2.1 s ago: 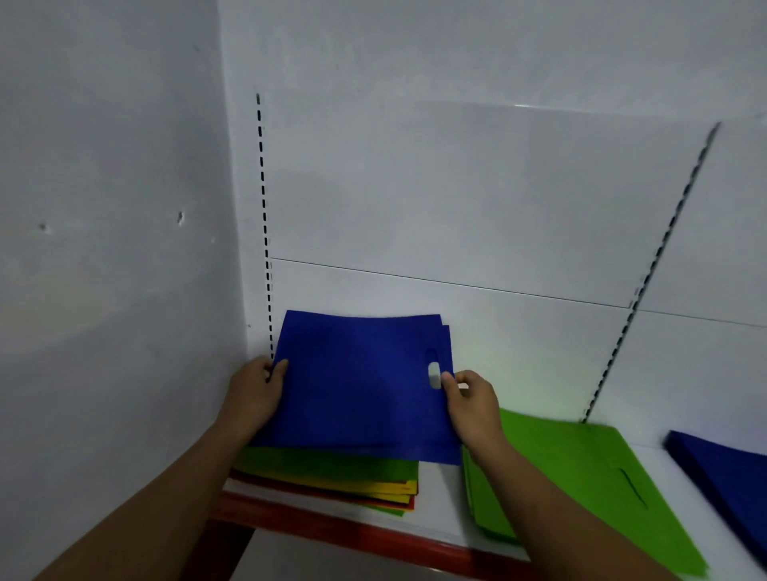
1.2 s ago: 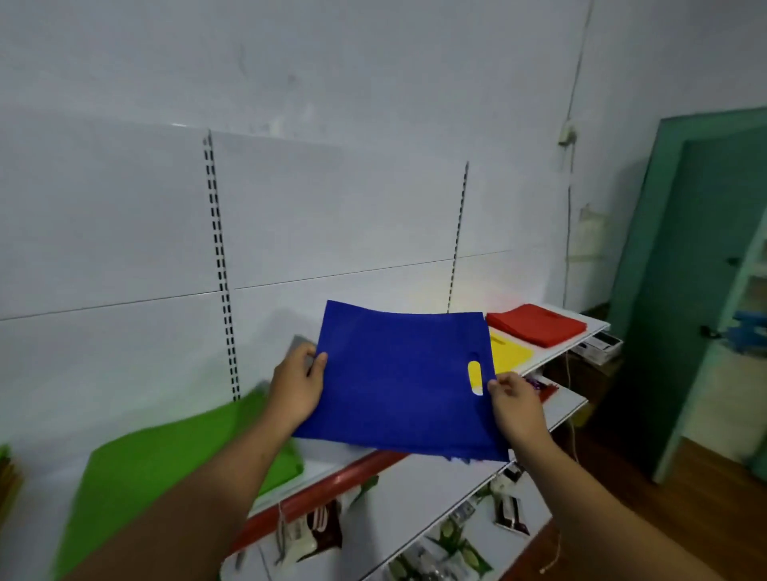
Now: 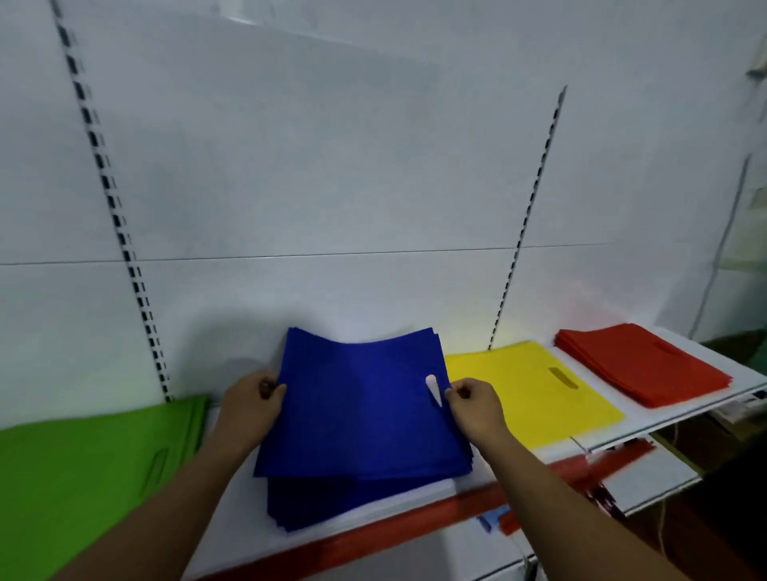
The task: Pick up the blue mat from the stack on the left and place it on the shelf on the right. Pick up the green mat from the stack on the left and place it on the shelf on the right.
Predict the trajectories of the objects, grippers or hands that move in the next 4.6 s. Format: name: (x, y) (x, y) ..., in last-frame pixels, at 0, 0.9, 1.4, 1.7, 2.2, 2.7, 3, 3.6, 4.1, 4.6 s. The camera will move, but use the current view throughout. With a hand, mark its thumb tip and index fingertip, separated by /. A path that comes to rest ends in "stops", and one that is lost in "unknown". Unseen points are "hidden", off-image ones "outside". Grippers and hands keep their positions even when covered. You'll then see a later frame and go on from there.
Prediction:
blue mat with handle slot: (362, 407) (347, 434) (344, 413) stops
left hand: (281, 387)/(281, 394) (267, 429)/(284, 433) (277, 370)/(275, 375) (216, 383)/(204, 400) unknown
right hand: (449, 392)/(446, 402) (432, 401)/(424, 412) (438, 358)/(433, 363) (375, 343)/(369, 350) outside unknown

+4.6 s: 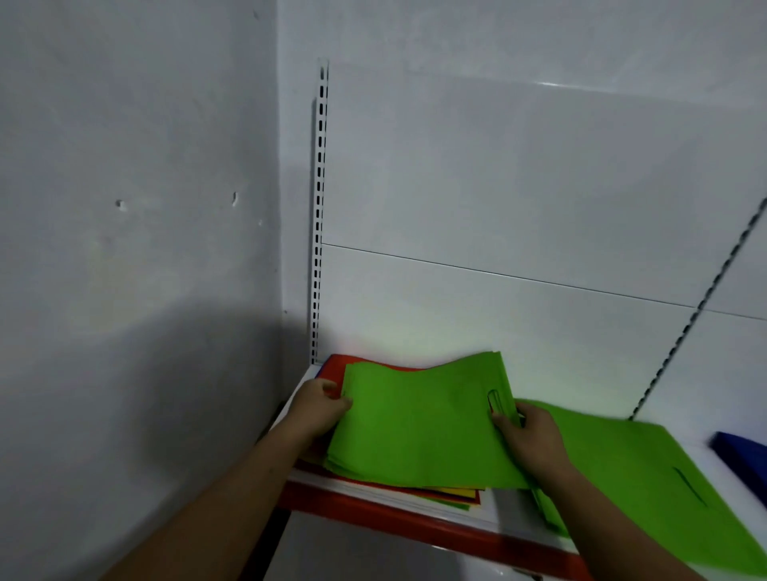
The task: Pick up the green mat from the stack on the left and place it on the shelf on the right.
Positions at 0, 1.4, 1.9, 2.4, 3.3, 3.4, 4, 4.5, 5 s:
green mat with handle slot: (422, 425) (428, 426) (446, 358) (619, 409) (630, 477) (629, 476) (623, 480) (634, 480) (634, 480)
left hand: (349, 404)/(337, 392) (360, 390)/(350, 390) (357, 332)/(362, 331) (511, 364)/(513, 362) (530, 443)/(525, 436) (527, 440)/(512, 426) (532, 442)/(513, 419) (552, 435)/(525, 409) (433, 316)/(431, 321)
right hand: (494, 415)/(494, 415) (508, 416)/(505, 426) (535, 354)/(533, 367) (758, 435)/(750, 447) (717, 485)/(715, 481) (722, 483)/(711, 481) (717, 494)/(694, 502) (734, 483)/(721, 496) (593, 368)/(591, 385)

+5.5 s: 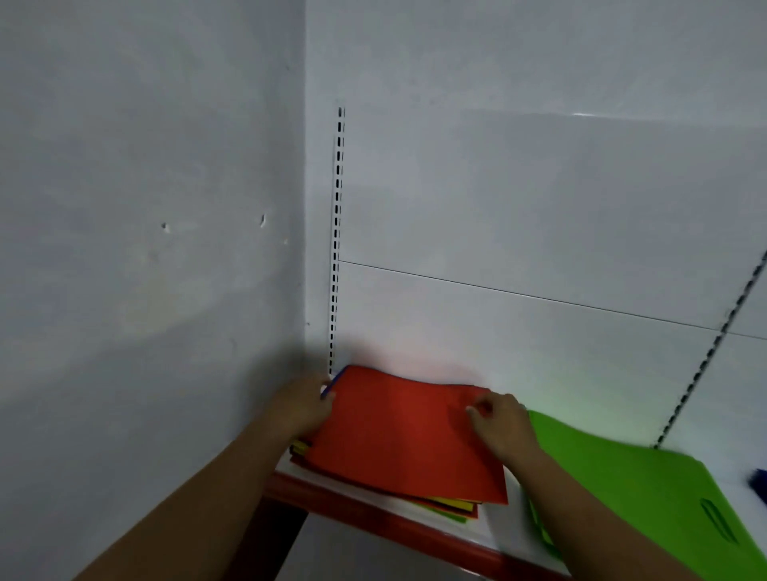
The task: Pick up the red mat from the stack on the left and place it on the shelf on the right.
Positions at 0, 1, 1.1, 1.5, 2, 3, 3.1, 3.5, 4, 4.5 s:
red mat with handle slot: (405, 436) (411, 443) (410, 442) (424, 414) (714, 480) hidden hidden hidden hidden outside
left hand: (334, 394)/(335, 397) (354, 407)/(344, 394) (353, 404)/(354, 398) (355, 381)/(358, 368) (599, 407)/(597, 402) unknown
right hand: (467, 409)/(470, 409) (478, 424)/(477, 425) (483, 419)/(478, 430) (511, 406)/(504, 413) outside unknown

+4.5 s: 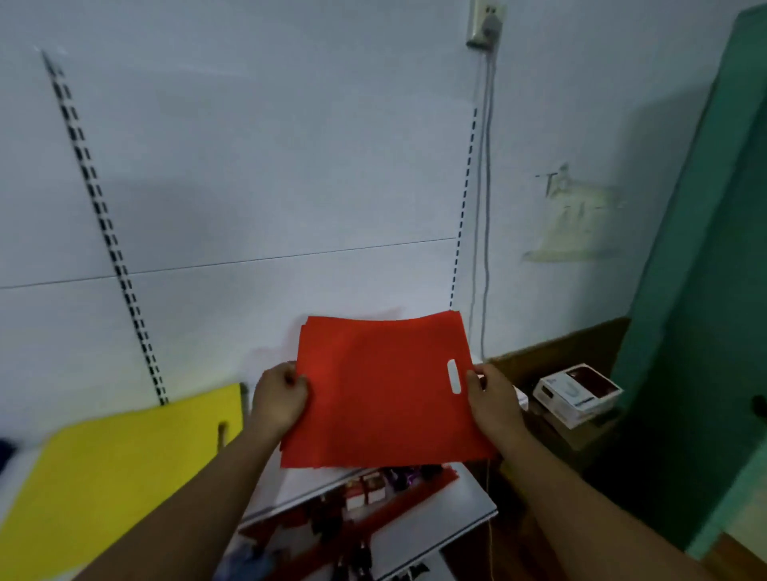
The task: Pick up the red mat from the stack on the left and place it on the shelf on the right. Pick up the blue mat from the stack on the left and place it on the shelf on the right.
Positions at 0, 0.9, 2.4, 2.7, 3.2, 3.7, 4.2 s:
red mat with handle slot: (383, 391) (362, 399) (343, 378) stops
left hand: (303, 378)/(307, 388) (302, 389)/(297, 400) outside unknown
right hand: (471, 368)/(464, 371) (419, 358)/(415, 359) outside unknown

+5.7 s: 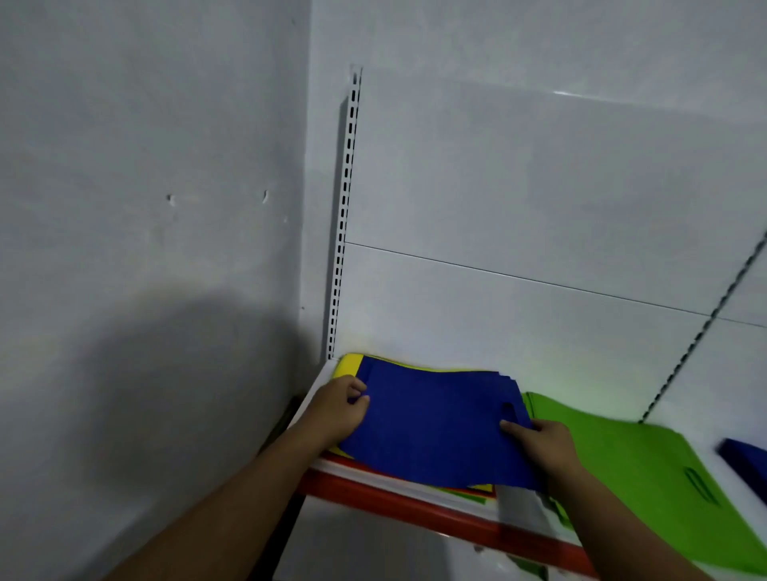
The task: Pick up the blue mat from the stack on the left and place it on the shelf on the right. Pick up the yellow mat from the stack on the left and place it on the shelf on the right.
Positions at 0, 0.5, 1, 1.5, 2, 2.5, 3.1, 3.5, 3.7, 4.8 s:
blue mat with handle slot: (434, 425) (434, 426) (439, 376) (609, 417) outside outside outside outside outside outside
left hand: (368, 397)/(365, 390) (369, 402)/(350, 379) (361, 356)/(364, 363) (521, 375)/(527, 383) outside outside outside outside/(764, 484) outside outside
right hand: (502, 426)/(508, 431) (497, 413)/(503, 416) (534, 385)/(527, 401) outside outside outside outside outside outside outside

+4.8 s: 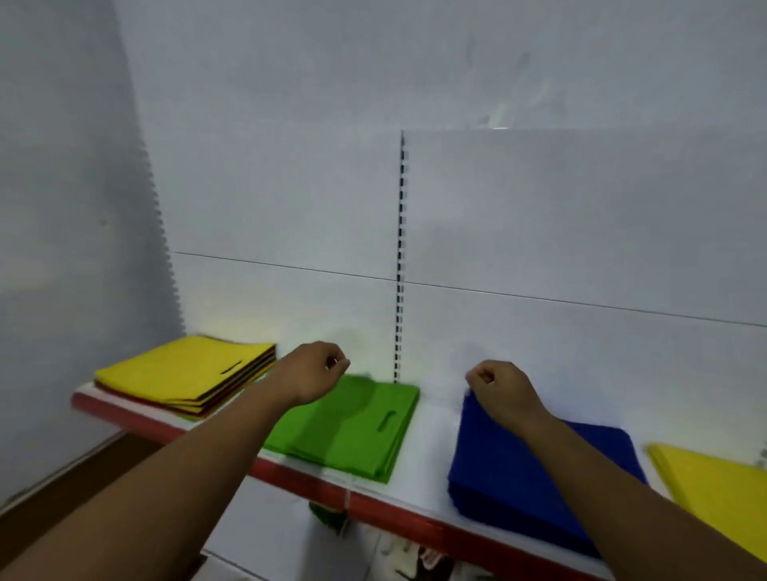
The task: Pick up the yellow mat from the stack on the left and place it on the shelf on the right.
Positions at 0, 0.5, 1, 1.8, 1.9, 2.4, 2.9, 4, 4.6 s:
yellow mat with handle slot: (186, 367) (186, 367) (186, 367) (186, 367) (187, 378) (191, 379) (193, 375) (199, 339) (392, 427)
left hand: (347, 362)/(342, 369) outside outside (121, 366)/(130, 350) (124, 367)/(131, 354) (127, 358)/(141, 352) (136, 347)/(142, 335) (141, 321)/(151, 316) (340, 365)/(354, 364)
right hand: (471, 377)/(472, 393) (129, 393)/(130, 402) (52, 374)/(50, 379) (201, 367)/(219, 355) (204, 366)/(230, 354) (220, 378)/(223, 384) (219, 367)/(224, 369) (222, 335)/(223, 339) (439, 507)/(444, 507)

